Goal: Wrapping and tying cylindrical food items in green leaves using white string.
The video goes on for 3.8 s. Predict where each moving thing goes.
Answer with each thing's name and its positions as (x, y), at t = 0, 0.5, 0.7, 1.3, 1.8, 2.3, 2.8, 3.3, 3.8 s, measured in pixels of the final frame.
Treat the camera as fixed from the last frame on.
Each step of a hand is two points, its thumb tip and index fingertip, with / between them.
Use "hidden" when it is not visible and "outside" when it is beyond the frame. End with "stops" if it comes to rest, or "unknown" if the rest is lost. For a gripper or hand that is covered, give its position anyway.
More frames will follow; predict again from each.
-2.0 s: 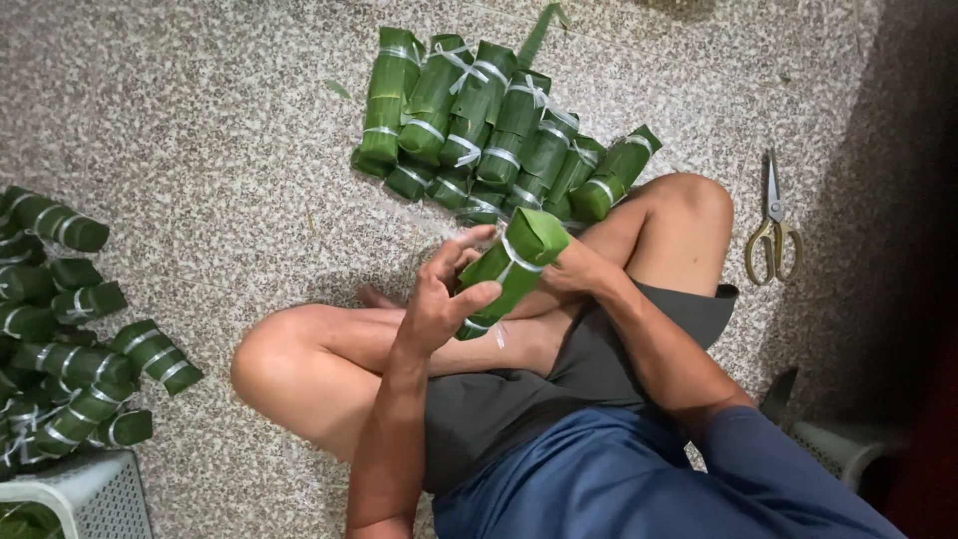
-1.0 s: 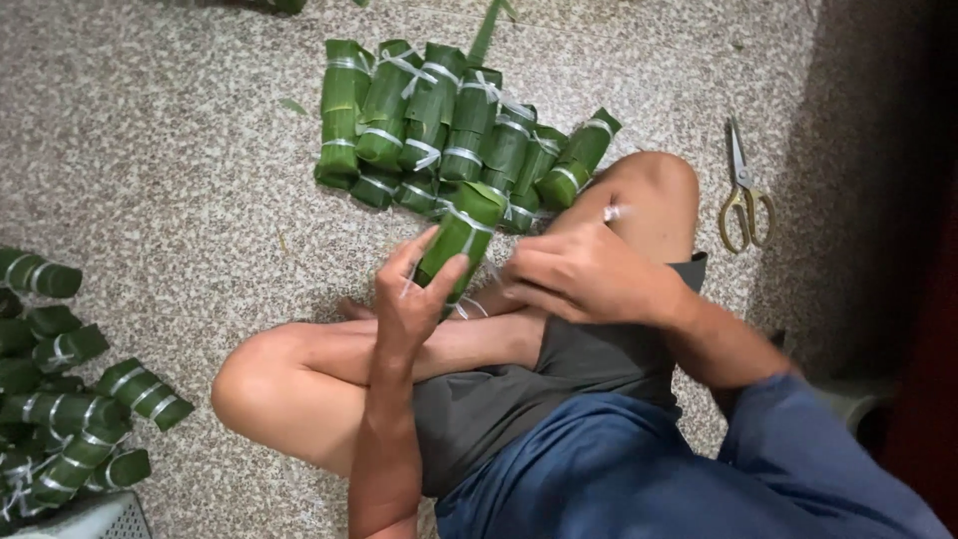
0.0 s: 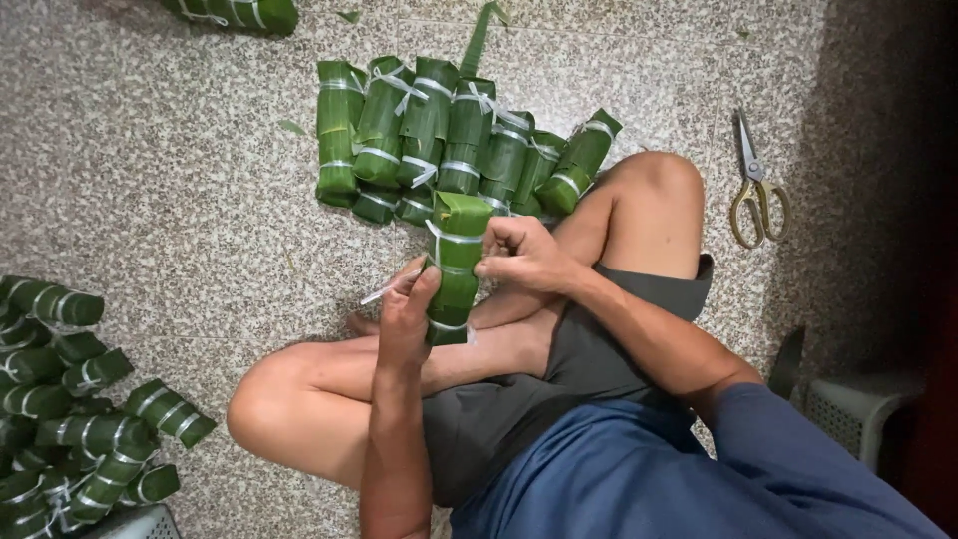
green leaf-wrapped roll: (455, 266) (463, 254) (464, 261) (459, 248) (459, 249) (450, 255) (448, 248) (438, 255) (433, 254)
white string: (449, 269) (456, 261) (456, 270) (444, 256) (442, 249) (446, 263) (445, 260) (442, 271) (437, 270)
left hand: (432, 270)/(444, 259) (440, 271)/(439, 238) (414, 244)/(423, 254) (419, 240)/(417, 229) (410, 233)/(412, 241) (383, 225)/(404, 223) (396, 226)/(398, 218) (385, 215)/(391, 218) (371, 224)/(373, 229)
right hand: (478, 272)/(485, 262) (471, 260)/(475, 254) (477, 269)/(478, 259) (471, 264)/(474, 247) (468, 259)/(473, 251) (459, 269)/(467, 260) (455, 262)/(459, 252) (454, 278)/(467, 252) (447, 274)/(477, 263)

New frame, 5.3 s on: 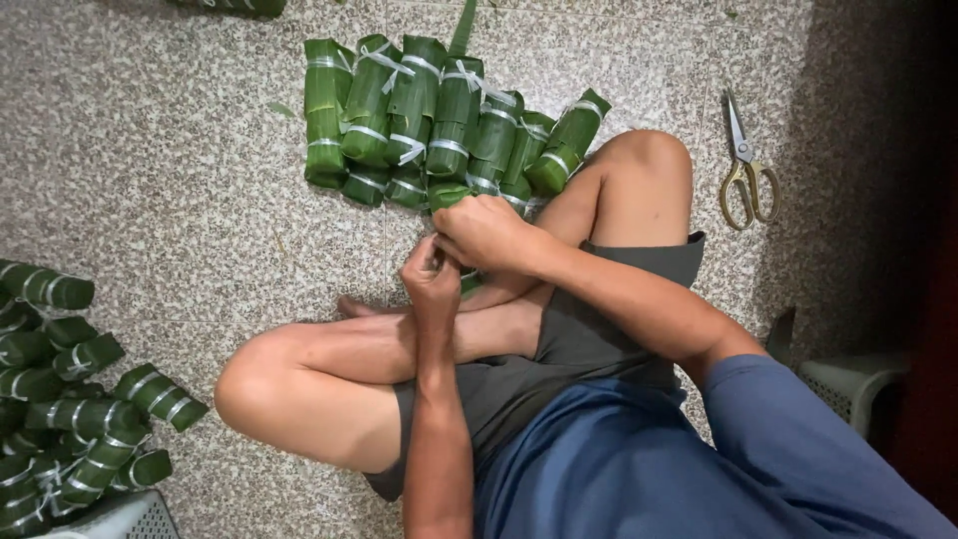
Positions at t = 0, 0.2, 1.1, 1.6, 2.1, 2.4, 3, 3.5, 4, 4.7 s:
white string: (445, 247) (455, 231) (467, 246) (462, 248) (461, 245) (461, 245) (452, 246) (459, 244) (470, 242) (463, 247)
left hand: (456, 239)/(464, 247) (452, 240)/(455, 236) (463, 257)/(464, 265) (460, 254)/(463, 259) (455, 252)/(461, 261) (452, 251)/(461, 260) (445, 241)/(441, 245) (449, 249)/(444, 251) (467, 239)/(461, 241) (466, 245)/(468, 240)
right hand: (440, 240)/(455, 237) (454, 213)/(449, 213) (477, 232)/(486, 227) (466, 251)/(468, 247) (473, 239)/(462, 237) (466, 247)/(478, 237) (458, 242)/(463, 253) (467, 247)/(485, 244) (474, 231)/(482, 245) (467, 248)/(472, 248)

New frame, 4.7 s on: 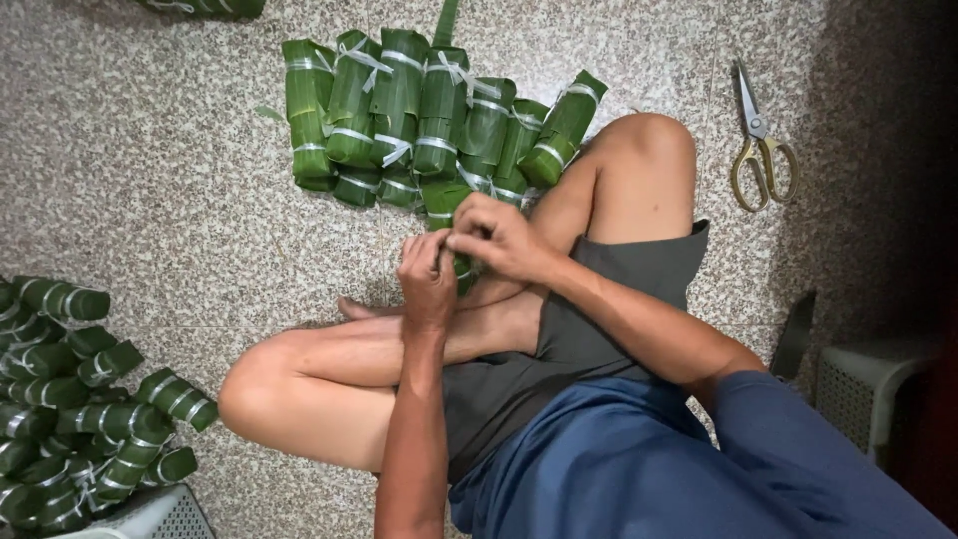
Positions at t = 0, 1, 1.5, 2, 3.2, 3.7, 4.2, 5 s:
left hand: (453, 239)/(455, 234) (444, 238)/(443, 235) (449, 247)/(428, 235) (449, 241)/(451, 231) (448, 246)/(445, 253) (441, 258)/(439, 257) (383, 297)/(368, 277) (293, 443)/(278, 441)
right hand: (452, 244)/(458, 243) (448, 240)/(447, 235) (450, 241)/(461, 235) (455, 242)/(467, 235) (451, 244)/(457, 241) (478, 241)/(487, 232) (798, 203)/(810, 209) (607, 114)/(603, 110)

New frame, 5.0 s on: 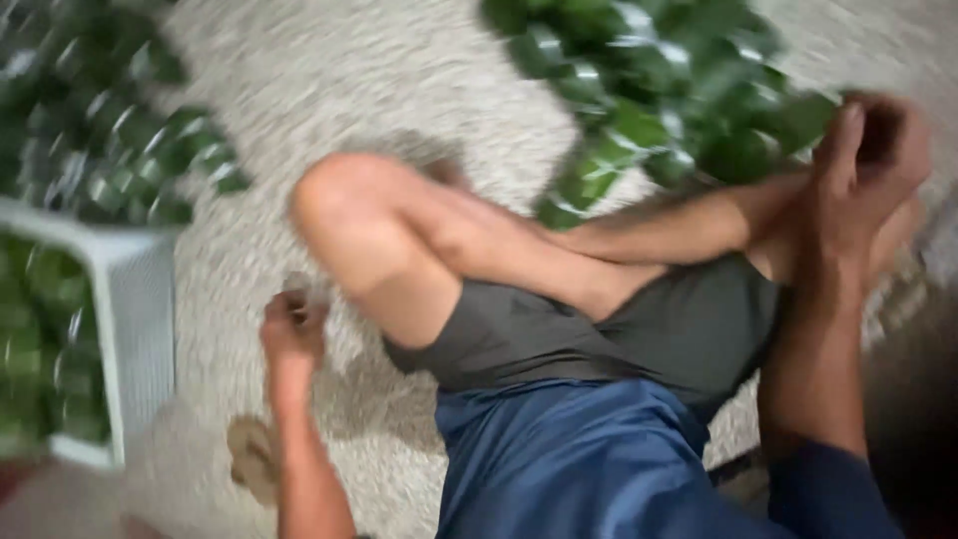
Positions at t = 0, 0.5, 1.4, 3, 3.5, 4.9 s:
white string: hidden (366, 407) (228, 338) (753, 215) (672, 201) (612, 182)
left hand: (318, 308)/(303, 300) (316, 329)/(297, 329) (239, 362)/(241, 361) (424, 191)/(434, 187) (453, 313)/(466, 276) (577, 165)/(585, 151)
right hand: (855, 111)/(849, 105) (742, 105)/(746, 95) (720, 116)/(729, 109) unknown

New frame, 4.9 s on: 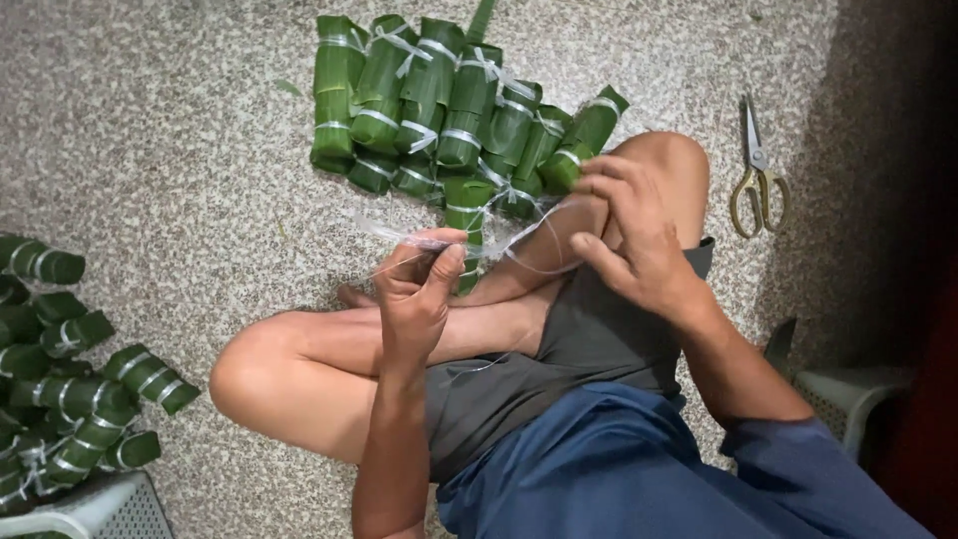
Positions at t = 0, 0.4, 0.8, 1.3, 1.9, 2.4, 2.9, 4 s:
green leaf-wrapped roll: (465, 228) (465, 228) (465, 228) (454, 227) (433, 226) (452, 211) (445, 226) (447, 313)
white string: (469, 225) (469, 225) (469, 225) (455, 230) (417, 222) (432, 204) (429, 223) hidden
white string: (494, 250) (480, 251) (496, 264) (637, 259) (511, 189) (500, 177) (493, 185) (594, 209)
left hand: (460, 247)/(463, 234) (460, 236)/(466, 234) (455, 248)/(465, 245) (478, 246)/(437, 230) (429, 239)/(408, 217) (403, 227)/(403, 231) (460, 250)/(458, 255) (450, 327)/(425, 289)
right hand: (568, 252)/(572, 189) (495, 275)/(482, 261) (528, 269)/(512, 273) (738, 171)/(718, 174) (473, 268)/(483, 204) (470, 257)/(498, 200) (471, 255)/(472, 208) (666, 145)/(639, 136)

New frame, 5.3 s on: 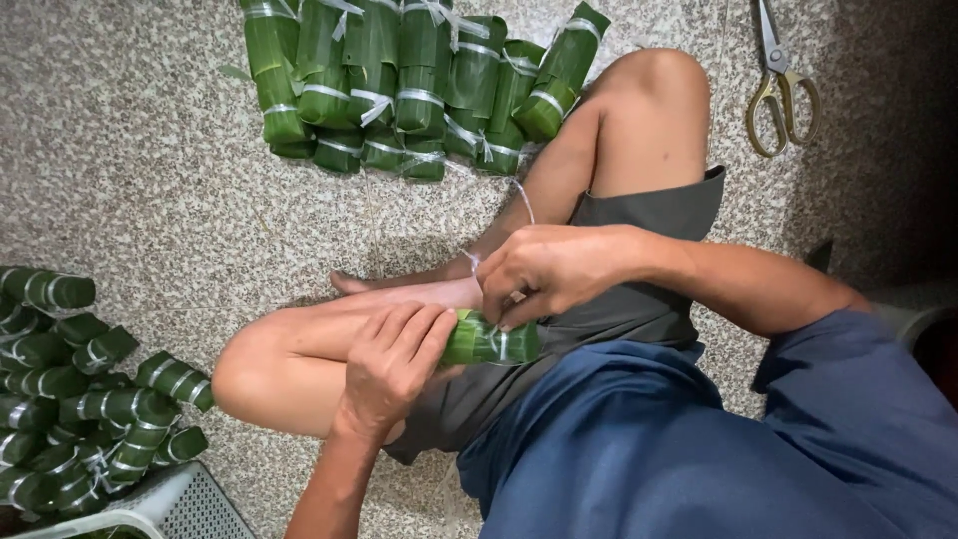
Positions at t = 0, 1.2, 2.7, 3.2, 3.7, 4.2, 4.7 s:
green leaf-wrapped roll: (461, 338) (473, 327) (410, 264) (456, 275) (409, 280) (433, 285) (433, 239)
white string: (479, 264) (513, 247) (464, 262) (409, 274) (415, 282) (433, 286) (430, 262)
left hand: (453, 328)/(458, 308) (488, 343)/(455, 297) (440, 284)/(396, 255) (497, 307)/(447, 268) (383, 280)/(412, 278) (408, 281)/(440, 279) (458, 267)/(405, 232)
right hand: (500, 331)/(496, 325) (487, 290)/(482, 288) (495, 274)/(514, 278) (460, 319)/(474, 290) (428, 259)/(417, 257) (461, 285)/(473, 262) (451, 261)/(440, 253)

